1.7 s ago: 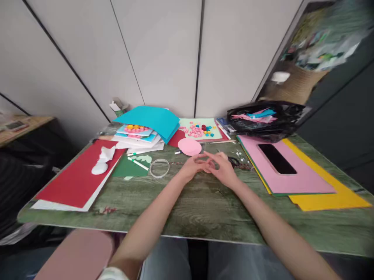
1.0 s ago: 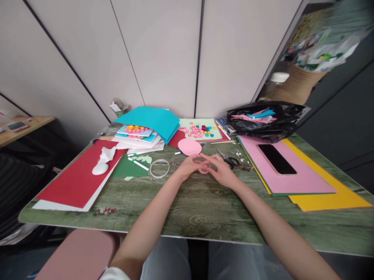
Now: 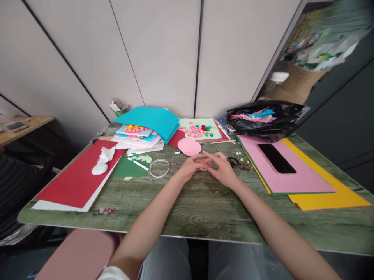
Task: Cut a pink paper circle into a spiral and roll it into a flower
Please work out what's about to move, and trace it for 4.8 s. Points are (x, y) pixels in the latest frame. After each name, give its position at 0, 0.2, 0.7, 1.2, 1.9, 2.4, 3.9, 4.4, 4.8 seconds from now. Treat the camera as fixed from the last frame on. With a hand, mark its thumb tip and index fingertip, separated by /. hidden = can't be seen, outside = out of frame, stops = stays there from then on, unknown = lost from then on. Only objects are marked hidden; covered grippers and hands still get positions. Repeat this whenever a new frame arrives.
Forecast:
left hand: (208, 167)/(209, 157) (209, 166)/(209, 157) (209, 165)/(208, 156) (207, 165)/(208, 156) (208, 165)/(208, 157) (209, 168)/(209, 159) (209, 170)/(211, 160) (210, 169)/(211, 159) (207, 176)/(210, 167)
right hand: (207, 166)/(203, 152) (207, 165)/(204, 152) (208, 165)/(205, 151) (207, 165)/(205, 150) (208, 165)/(204, 151) (208, 168)/(202, 153) (206, 169)/(202, 154) (206, 169)/(202, 152) (204, 175)/(197, 160)

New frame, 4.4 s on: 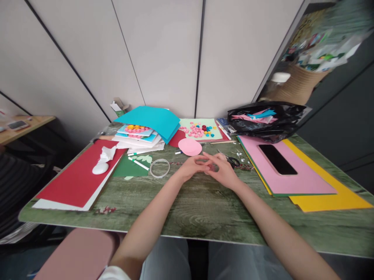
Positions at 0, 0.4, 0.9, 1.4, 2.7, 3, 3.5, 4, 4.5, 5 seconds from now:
left hand: (211, 169)/(211, 159) (208, 177)/(210, 167) (212, 170)/(212, 161) (208, 173)/(210, 165) (209, 171)/(209, 161) (208, 163)/(208, 157) (212, 169)/(212, 161) (206, 175)/(209, 163) (209, 166)/(208, 156) (209, 169)/(208, 160)
right hand: (206, 169)/(202, 152) (204, 175)/(197, 161) (207, 167)/(202, 155) (205, 172)/(199, 158) (206, 170)/(200, 156) (206, 168)/(203, 153) (206, 168)/(202, 155) (205, 173)/(198, 157) (208, 166)/(205, 151) (206, 168)/(203, 152)

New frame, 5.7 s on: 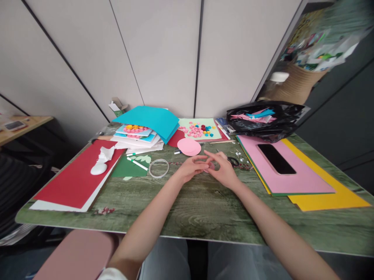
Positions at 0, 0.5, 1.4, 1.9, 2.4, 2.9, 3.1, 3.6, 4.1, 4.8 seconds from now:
pink paper spiral flower: (207, 170) (205, 171) (207, 169) (203, 171) (206, 170) (204, 168) (203, 170) (205, 169) (204, 167) (204, 157)
right hand: (207, 166)/(204, 151) (206, 168)/(203, 151) (207, 166)/(204, 152) (205, 170)/(200, 155) (208, 166)/(205, 152) (209, 165)/(205, 150) (207, 167)/(204, 151) (208, 165)/(204, 151) (210, 163)/(208, 149) (210, 161)/(207, 161)

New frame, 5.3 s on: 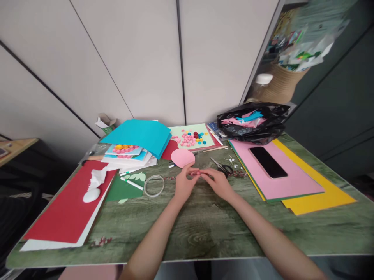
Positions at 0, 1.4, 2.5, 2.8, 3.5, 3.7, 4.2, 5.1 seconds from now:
pink paper spiral flower: (196, 173) (199, 175) (200, 178) (200, 184) (201, 176) stops
left hand: (200, 175)/(195, 163) (202, 178)/(200, 172) (202, 177)/(200, 175) (204, 183)/(203, 181) (203, 176)/(201, 173) (203, 177)/(201, 171) (202, 175)/(201, 171) (201, 178)/(202, 175)
right hand: (202, 175)/(198, 173) (203, 175)/(200, 178) (203, 175)/(202, 178) (204, 181)/(204, 184) (203, 174)/(201, 175) (203, 174)/(201, 174) (203, 174)/(201, 174) (201, 180)/(196, 173)

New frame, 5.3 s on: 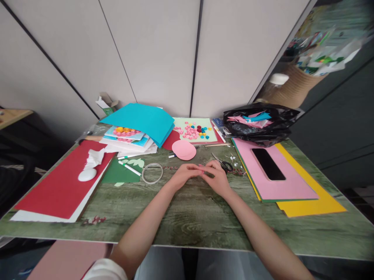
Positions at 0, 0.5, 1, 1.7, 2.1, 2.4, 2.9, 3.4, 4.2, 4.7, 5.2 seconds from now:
pink paper spiral flower: (201, 169) (206, 170) (201, 181) (206, 173) (202, 180) (207, 175) (206, 174) (202, 179) (205, 174) (203, 171) (201, 166)
left hand: (203, 173)/(204, 171) (207, 175)/(207, 172) (201, 185)/(201, 183) (206, 175)/(208, 174) (203, 184)/(202, 182) (206, 176)/(208, 175) (207, 176)/(207, 174) (204, 182)/(204, 180) (207, 176)/(207, 173) (205, 175)/(205, 172) (203, 170)/(202, 167)
right hand: (201, 173)/(197, 168) (203, 172)/(201, 171) (197, 181)/(194, 180) (202, 174)/(203, 173) (200, 182)/(199, 181) (204, 173)/(203, 174) (203, 174)/(202, 173) (201, 178)/(197, 178) (203, 174)/(204, 175) (203, 173)/(202, 173) (205, 168)/(203, 167)

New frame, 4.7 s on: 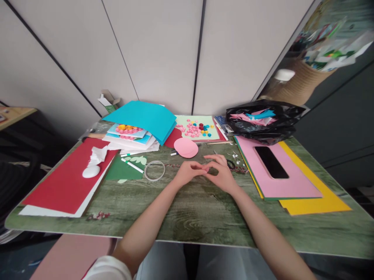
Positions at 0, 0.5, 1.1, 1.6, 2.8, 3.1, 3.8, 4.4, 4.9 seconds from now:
left hand: (208, 172)/(207, 170) (205, 168)/(204, 165) (205, 170)/(204, 159) (206, 169)/(205, 163) (205, 169)/(204, 168) (203, 173)/(204, 170) (205, 168)/(204, 166) stops

